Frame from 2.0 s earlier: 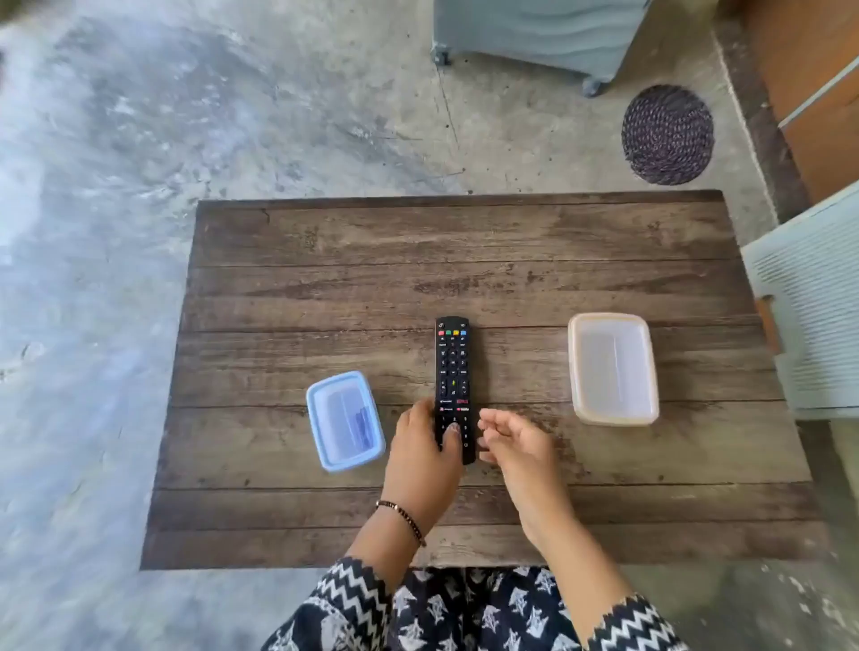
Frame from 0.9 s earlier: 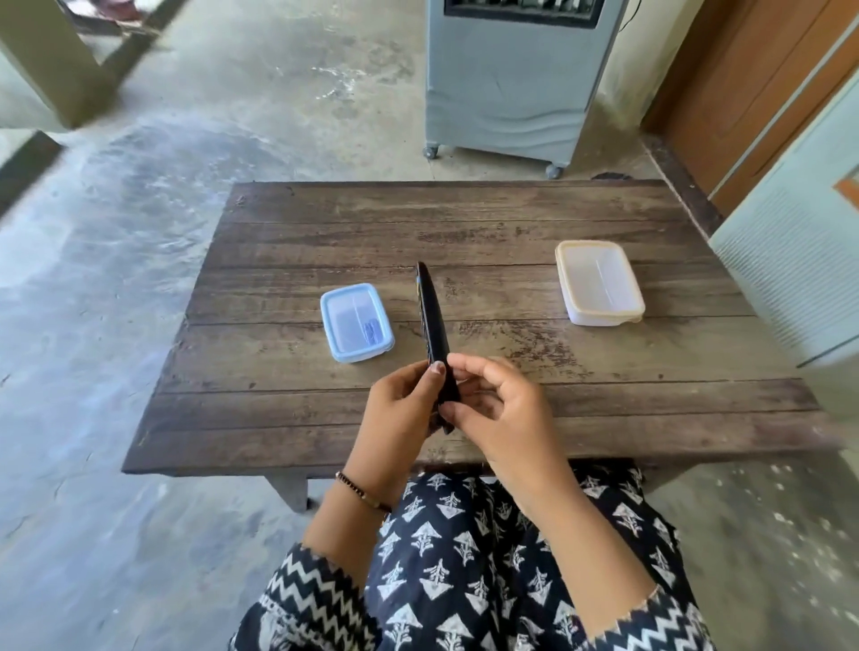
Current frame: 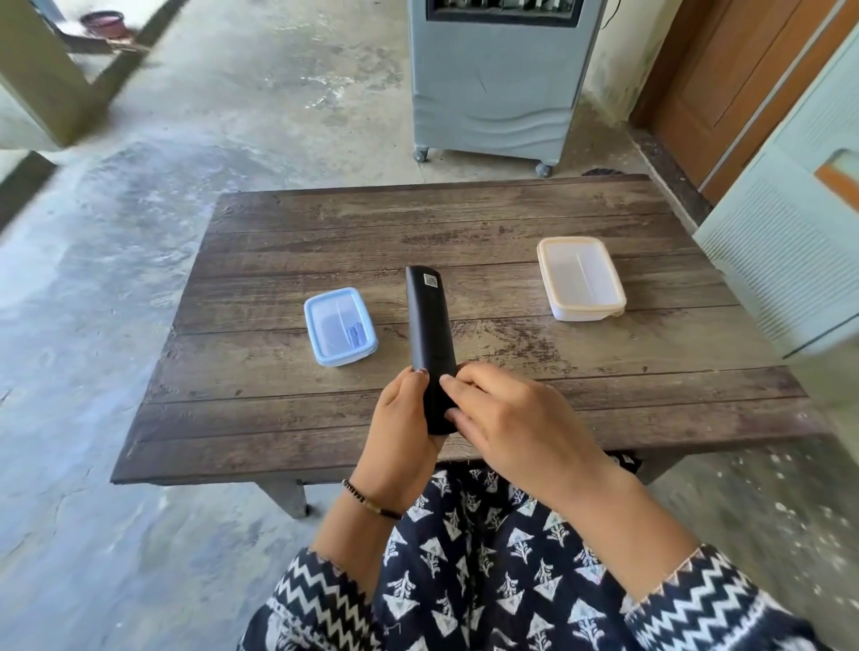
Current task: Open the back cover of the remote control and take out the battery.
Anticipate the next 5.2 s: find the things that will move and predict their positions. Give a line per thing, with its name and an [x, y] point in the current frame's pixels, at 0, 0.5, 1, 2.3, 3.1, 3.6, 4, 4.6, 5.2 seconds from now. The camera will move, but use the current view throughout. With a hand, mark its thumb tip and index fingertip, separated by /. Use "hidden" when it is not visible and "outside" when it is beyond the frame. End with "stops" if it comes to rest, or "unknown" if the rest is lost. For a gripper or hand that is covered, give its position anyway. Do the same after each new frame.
black remote control: [431, 349] [429, 345] [434, 350] [444, 358] [421, 361] [430, 361] [442, 363] [441, 361] [425, 356]
black battery cover: [440, 396] [438, 385] [444, 386] hidden [520, 364] stops
blue battery: hidden hidden hidden [456, 384] [433, 384] [441, 386] [452, 391] [446, 389] [440, 387]
left hand: [432, 372]/[447, 384] [431, 356]/[458, 356] [439, 360]/[464, 361] [443, 368]/[472, 362] [417, 374]/[441, 365] [428, 380]/[453, 373] [441, 382]/[464, 373] [440, 379]/[465, 380] [428, 371]/[454, 365]
right hand: [455, 414]/[447, 385] [450, 408]/[446, 382] [452, 396]/[455, 385] [479, 376]/[458, 345] [536, 348]/[529, 358] [453, 398]/[446, 381] [454, 399]/[465, 395] [442, 390]/[451, 381] [452, 391]/[446, 378]

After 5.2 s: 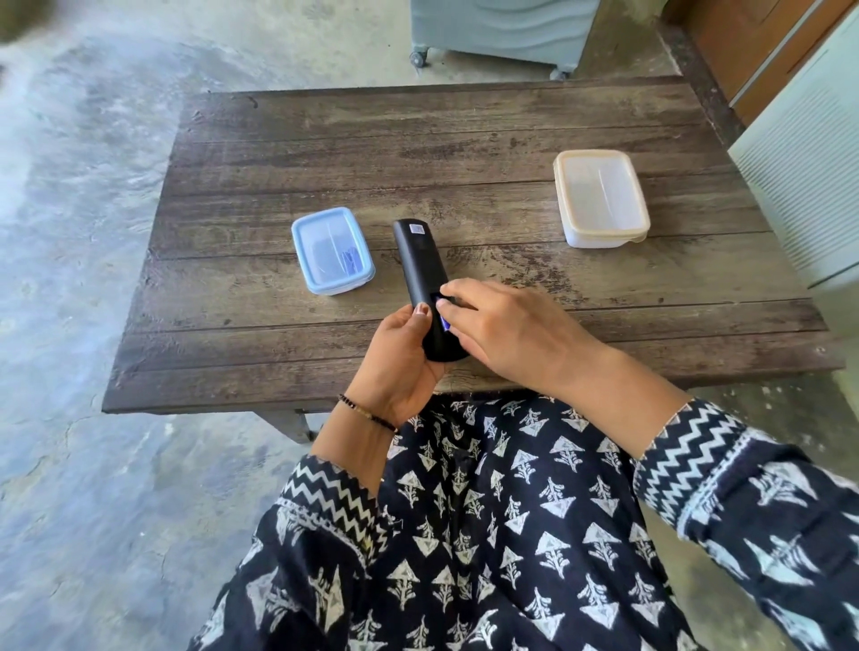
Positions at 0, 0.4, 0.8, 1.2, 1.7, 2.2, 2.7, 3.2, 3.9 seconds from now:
blue battery: [444, 322] [449, 333] hidden hidden hidden [460, 324] [461, 322] [461, 321] [518, 303]
right hand: [458, 326]/[451, 312] [458, 329]/[450, 313] [470, 324]/[453, 304] [463, 333]/[453, 310] [465, 324]/[463, 317] [464, 332]/[458, 314] [461, 331]/[470, 327] [458, 345]/[452, 319] [528, 329]/[536, 324]

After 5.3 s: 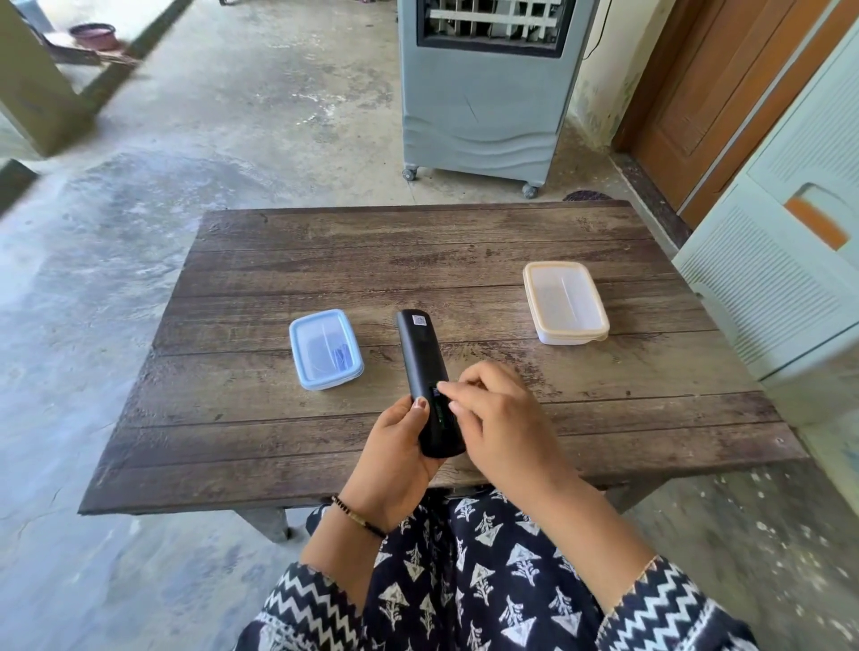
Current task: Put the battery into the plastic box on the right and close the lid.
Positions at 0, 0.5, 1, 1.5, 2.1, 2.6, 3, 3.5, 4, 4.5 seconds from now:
black remote control: [428, 381] [411, 379] [474, 351] [432, 361] [429, 377] [436, 380] [450, 358] stops
blue battery: hidden [495, 387] [495, 387] [495, 387] [492, 382] [494, 388] [499, 393] [494, 407] stops
blue battery: hidden hidden hidden [507, 391] [505, 378] [505, 368] [506, 381] [508, 398] stops
left hand: [429, 397]/[455, 391] [418, 397]/[445, 391] [467, 411]/[449, 349] [431, 389]/[452, 380] [431, 392]/[441, 389] [432, 397]/[416, 374] [435, 384]/[416, 361] [529, 359]/[501, 300] [557, 366]/[529, 251] [562, 360]/[522, 265]
right hand: [456, 401]/[442, 381] [457, 418]/[427, 396] [456, 399]/[443, 387] [505, 399]/[509, 395] [481, 400]/[493, 384] [492, 406]/[496, 384] [489, 423]/[485, 398] [556, 354]/[558, 319] [542, 373]/[554, 341] [559, 340]/[563, 328]

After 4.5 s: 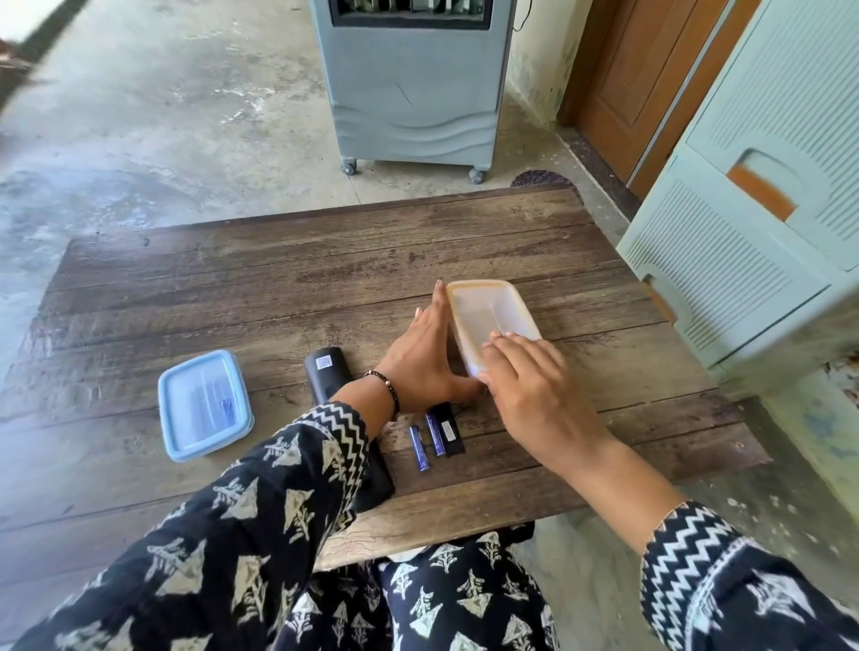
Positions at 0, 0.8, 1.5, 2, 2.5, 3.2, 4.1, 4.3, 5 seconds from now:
blue battery: [419, 447] [419, 447] [419, 447] [419, 447] [419, 447] [419, 447] [410, 426] [417, 349] [415, 348]
blue battery: [435, 434] [435, 434] [435, 434] [435, 434] [435, 434] [435, 434] [438, 410] [451, 338] [443, 337]
white plastic box: [489, 334] [449, 346] [441, 382] [431, 351] [448, 314] [436, 325] stops
clear lid with beige rim: [493, 329] [451, 340] [444, 356] [551, 259] [566, 354] [536, 379] stops
left hand: [495, 383]/[443, 274] [401, 312]/[482, 326] [413, 325]/[471, 349] [405, 323]/[438, 325] [433, 305]/[421, 313] [407, 350]/[379, 315] [425, 434]/[411, 369] [429, 360]/[413, 297] [436, 344]/[423, 294]
right hand: [486, 363]/[493, 346] [432, 385]/[446, 338] [491, 369]/[485, 334] [628, 256]/[603, 269] [581, 367]/[578, 384] [527, 401]/[519, 408] [438, 427]/[424, 370] [451, 359]/[439, 306] [448, 334]/[437, 312]

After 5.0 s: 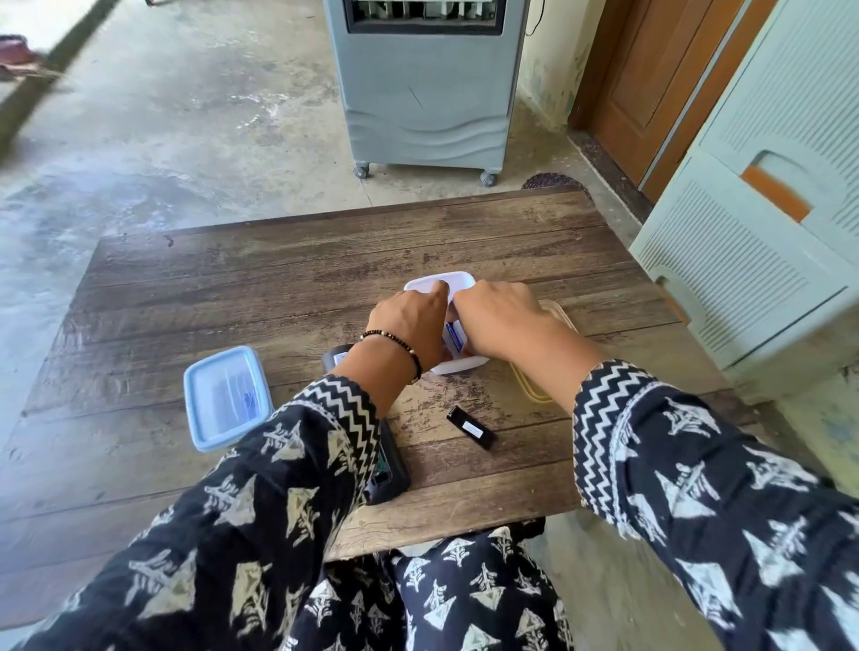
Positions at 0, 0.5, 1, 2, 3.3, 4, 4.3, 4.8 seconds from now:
blue battery: [429, 345] [428, 344] [428, 344] hidden [461, 416] [477, 424] [477, 391] [526, 324]
blue battery: [456, 336] [472, 332] [472, 332] [492, 357] [514, 406] [524, 419] [518, 374] [567, 323]
white plastic box: [447, 322] [447, 322] [452, 324] [466, 351] [487, 383] [510, 391] [495, 355] [553, 291]
clear lid with beige rim: [544, 352] [536, 347] [559, 308] [464, 347] [490, 382] [517, 386] [502, 351] [564, 284]
left hand: [450, 342]/[437, 293] [425, 340]/[394, 313] [426, 361]/[421, 339] [452, 360]/[441, 359] [440, 288]/[456, 348] [481, 291]/[468, 345] [450, 265]/[462, 323] [542, 335]/[531, 325]
right hand: [462, 332]/[451, 310] [495, 385]/[546, 345] [576, 334]/[575, 309] [498, 337]/[498, 291] [509, 329]/[510, 387] [519, 283]/[526, 356] [521, 386]/[518, 385] [569, 318]/[566, 328]

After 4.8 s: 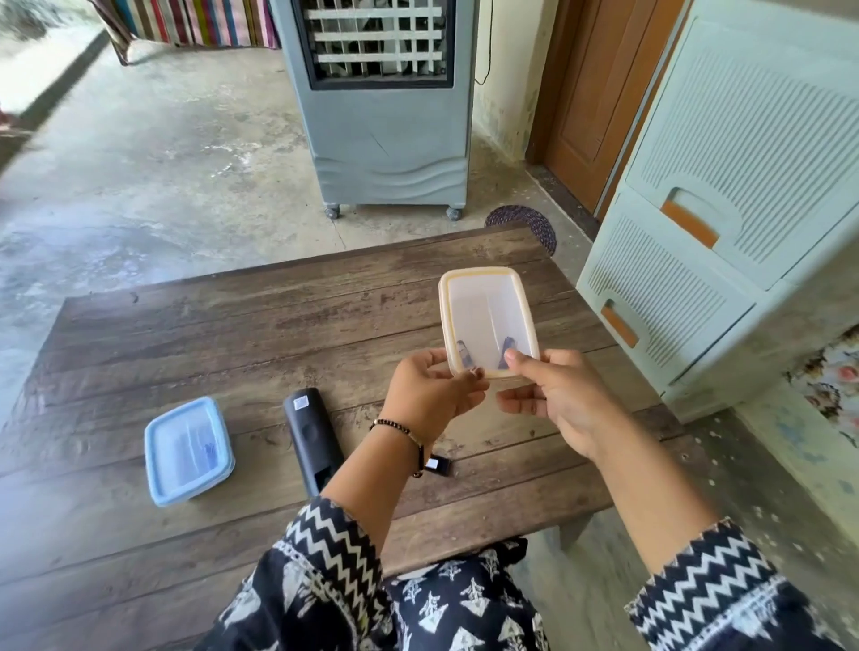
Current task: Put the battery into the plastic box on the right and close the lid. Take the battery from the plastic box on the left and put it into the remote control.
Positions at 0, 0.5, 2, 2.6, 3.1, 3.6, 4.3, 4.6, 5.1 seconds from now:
blue battery: [466, 357] [496, 267] hidden hidden hidden hidden hidden hidden hidden
blue battery: [506, 353] [525, 262] hidden hidden hidden hidden hidden hidden hidden
white plastic box: [487, 326] [509, 245] [515, 236] stops
clear lid with beige rim: [489, 322] [510, 242] [515, 226] stops
plastic box with blue lid: [188, 450] [188, 450] [188, 450] [188, 450] [176, 484] [175, 505] [169, 500] [177, 498] [181, 495]
left hand: [479, 367]/[471, 358] [504, 272]/[480, 252] [346, 393]/[350, 377] [169, 530]/[136, 477] [186, 541]/[119, 434] [176, 563]/[137, 453] [181, 552]/[139, 449] [188, 540]/[142, 451] [171, 539]/[145, 452]
right hand: [503, 349]/[502, 359] [526, 255]/[528, 258] [403, 375]/[393, 381] [200, 503]/[193, 452] [217, 544]/[194, 518] [213, 520]/[179, 483] [188, 525]/[195, 514] [116, 570]/[151, 515] [230, 555]/[225, 524]

